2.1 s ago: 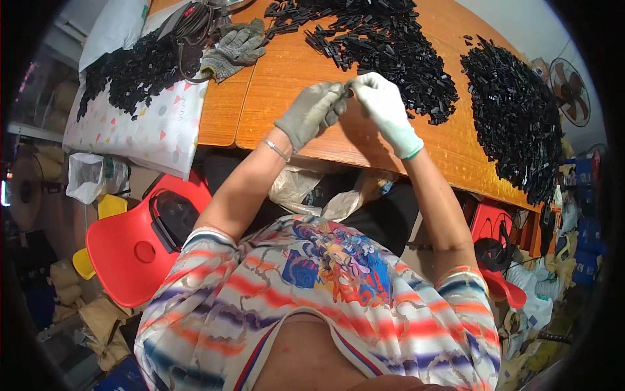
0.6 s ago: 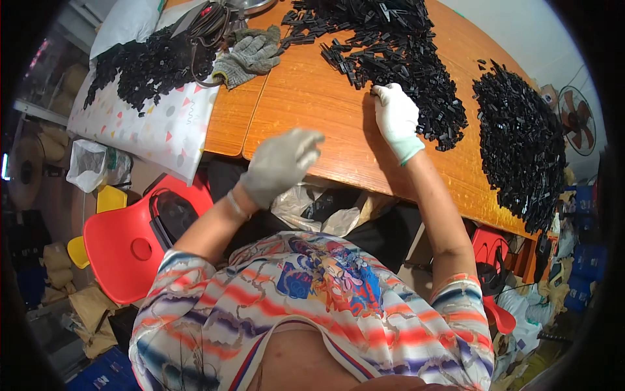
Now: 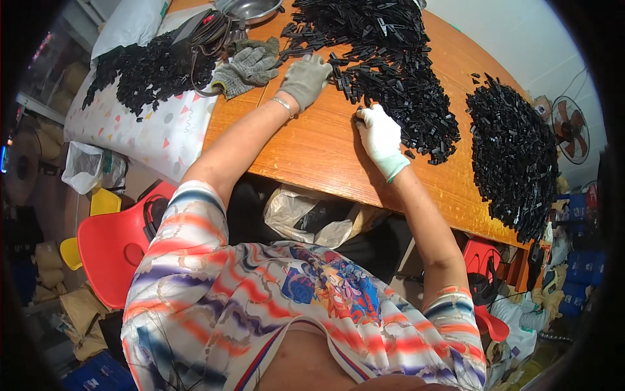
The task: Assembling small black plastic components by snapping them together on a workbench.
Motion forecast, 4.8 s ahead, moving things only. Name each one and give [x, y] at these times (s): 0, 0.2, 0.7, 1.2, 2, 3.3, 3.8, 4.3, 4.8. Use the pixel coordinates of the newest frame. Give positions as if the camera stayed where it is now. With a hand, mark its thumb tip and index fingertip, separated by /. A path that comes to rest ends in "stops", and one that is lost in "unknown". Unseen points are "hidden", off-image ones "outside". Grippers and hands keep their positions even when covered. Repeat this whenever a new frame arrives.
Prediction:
long black plastic piece: hidden [324, 87] [343, 117] [347, 122] [346, 128] [360, 126] [348, 163] hidden hidden
left hand: [323, 78]/[323, 71] [319, 87]/[316, 82] [342, 124]/[338, 117] [340, 124]/[349, 121] [342, 131]/[347, 129] [353, 127]/[356, 132] [343, 154]/[355, 156] [327, 112]/[334, 103] [330, 89]/[334, 89]
right hand: [360, 123]/[359, 115] [361, 127]/[360, 117] [356, 122]/[354, 118] [357, 125]/[350, 122] [355, 130]/[355, 123] [373, 122]/[369, 125] [352, 149]/[349, 158] [362, 124]/[365, 115] [364, 136]/[367, 139]

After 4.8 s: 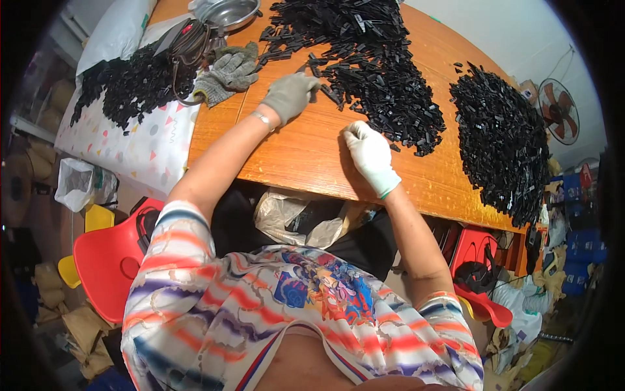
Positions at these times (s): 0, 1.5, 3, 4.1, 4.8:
long black plastic piece: [313, 68] [313, 145] [328, 132] hidden hidden
left hand: [310, 89]/[314, 88] [324, 133]/[323, 127] [331, 124]/[334, 134] [315, 183]/[320, 171] [327, 93]/[327, 89]
right hand: [347, 132]/[350, 135] [330, 146]/[327, 129] [336, 130]/[341, 129] [341, 154]/[342, 159] [346, 103]/[353, 103]

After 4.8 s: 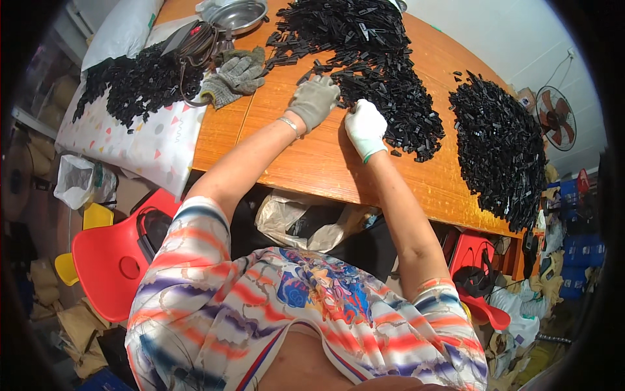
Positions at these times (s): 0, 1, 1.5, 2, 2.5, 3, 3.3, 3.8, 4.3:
long black plastic piece: [338, 101] [327, 122] [331, 120] [334, 123] [331, 126] [330, 125] [332, 128] [331, 134] hidden
left hand: [331, 100]/[331, 96] [325, 125]/[326, 120] [329, 125]/[334, 121] [334, 128]/[337, 124] [323, 124]/[331, 132] [327, 124]/[332, 136] [330, 124]/[330, 136] [321, 134]/[329, 134] [315, 161]/[326, 154]
right hand: [349, 110]/[356, 111] [332, 141]/[332, 132] [346, 121]/[345, 115] [341, 123]/[342, 118] [340, 122]/[342, 118] [331, 128]/[335, 124] [332, 130]/[337, 128] [346, 132]/[339, 132] [316, 155]/[315, 164]

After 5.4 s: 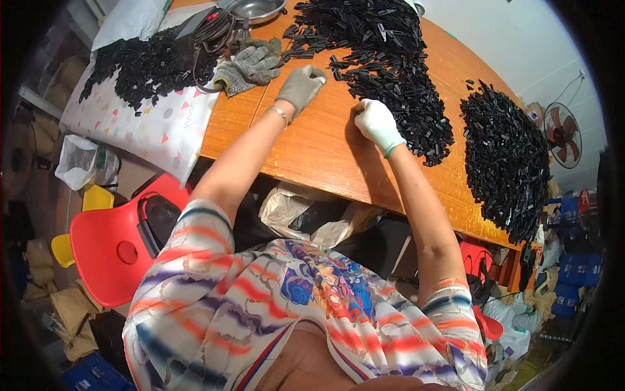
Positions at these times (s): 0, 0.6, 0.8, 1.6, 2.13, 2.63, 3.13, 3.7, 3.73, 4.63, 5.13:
long black plastic piece: [320, 78] [327, 92] [333, 97] [335, 100] [343, 106] [347, 127] hidden hidden hidden hidden hidden
long black plastic piece: hidden hidden hidden hidden hidden hidden hidden [337, 65] [336, 65] [346, 108] [343, 107]
left hand: [323, 77]/[321, 77] [322, 93]/[333, 94] [327, 98]/[335, 100] [331, 102]/[336, 102] [338, 102]/[340, 114] [336, 129]/[344, 119] [308, 177]/[313, 161] [331, 65]/[332, 59] [330, 65]/[331, 59] [343, 111]/[341, 100] [336, 107]/[340, 118]
right hand: [358, 108]/[355, 110] [338, 96]/[337, 103] [342, 91]/[338, 88] [337, 102]/[341, 88] [343, 108]/[346, 104] [345, 128]/[338, 133] [362, 107]/[363, 107] [360, 100]/[358, 96] [359, 100]/[357, 96] [351, 109]/[357, 108] [354, 103]/[353, 97]

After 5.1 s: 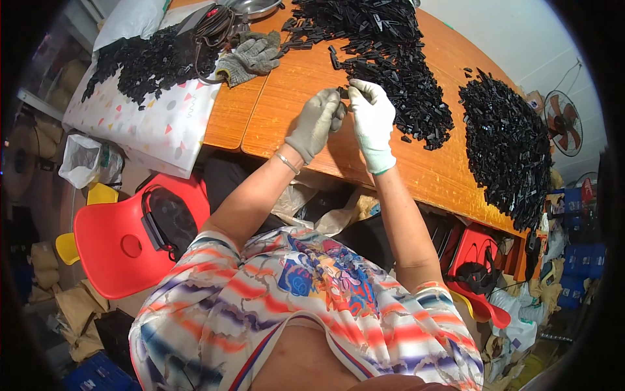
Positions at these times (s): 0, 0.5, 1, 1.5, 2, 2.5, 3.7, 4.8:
long black plastic piece: [343, 93] [342, 94] [343, 103] [340, 108] [332, 150] hidden hidden hidden
long black plastic piece: [334, 59] [334, 59] [334, 59] [334, 59] [334, 59] [333, 58] [311, 89] [327, 92]
left hand: [336, 92]/[341, 103] [338, 95]/[344, 97] [338, 99]/[343, 107] [335, 104]/[341, 103] [323, 155]/[325, 152] [328, 69]/[328, 65] [315, 91]/[319, 89] [323, 95]/[328, 95]
right hand: [353, 87]/[352, 82] [344, 94]/[347, 90] [341, 103]/[347, 101] [362, 101]/[354, 99] [335, 141]/[338, 145] [350, 78]/[352, 79] [332, 92]/[332, 97] [337, 88]/[336, 83]

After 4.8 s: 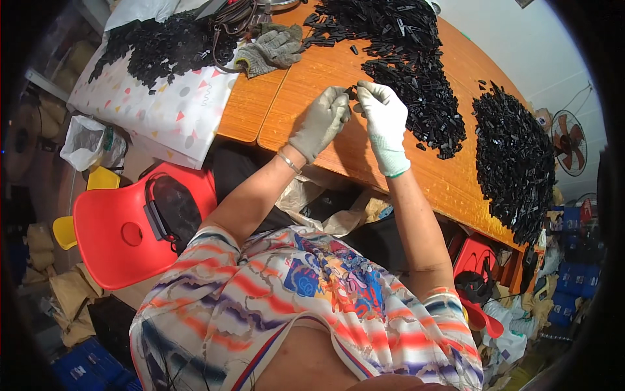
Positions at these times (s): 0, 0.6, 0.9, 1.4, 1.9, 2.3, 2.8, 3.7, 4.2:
long black plastic piece: [352, 93] [351, 98] [347, 103] [364, 107] [352, 121] [344, 144] hidden hidden hidden
long black plastic piece: hidden hidden hidden hidden hidden hidden hidden [376, 72] [355, 93]
left hand: [345, 95]/[349, 95] [347, 101]/[351, 104] [344, 100]/[347, 108] [356, 104]/[365, 112] [350, 107]/[363, 109] [345, 126]/[360, 127] [329, 158]/[331, 148] [375, 73]/[373, 68] [345, 90]/[362, 92]
right hand: [360, 89]/[359, 85] [355, 100]/[357, 100] [349, 105]/[354, 103] [372, 100]/[368, 106] [374, 97]/[366, 110] [354, 126]/[354, 129] [377, 112]/[383, 117] [379, 119]/[380, 120] [383, 97]/[372, 99]

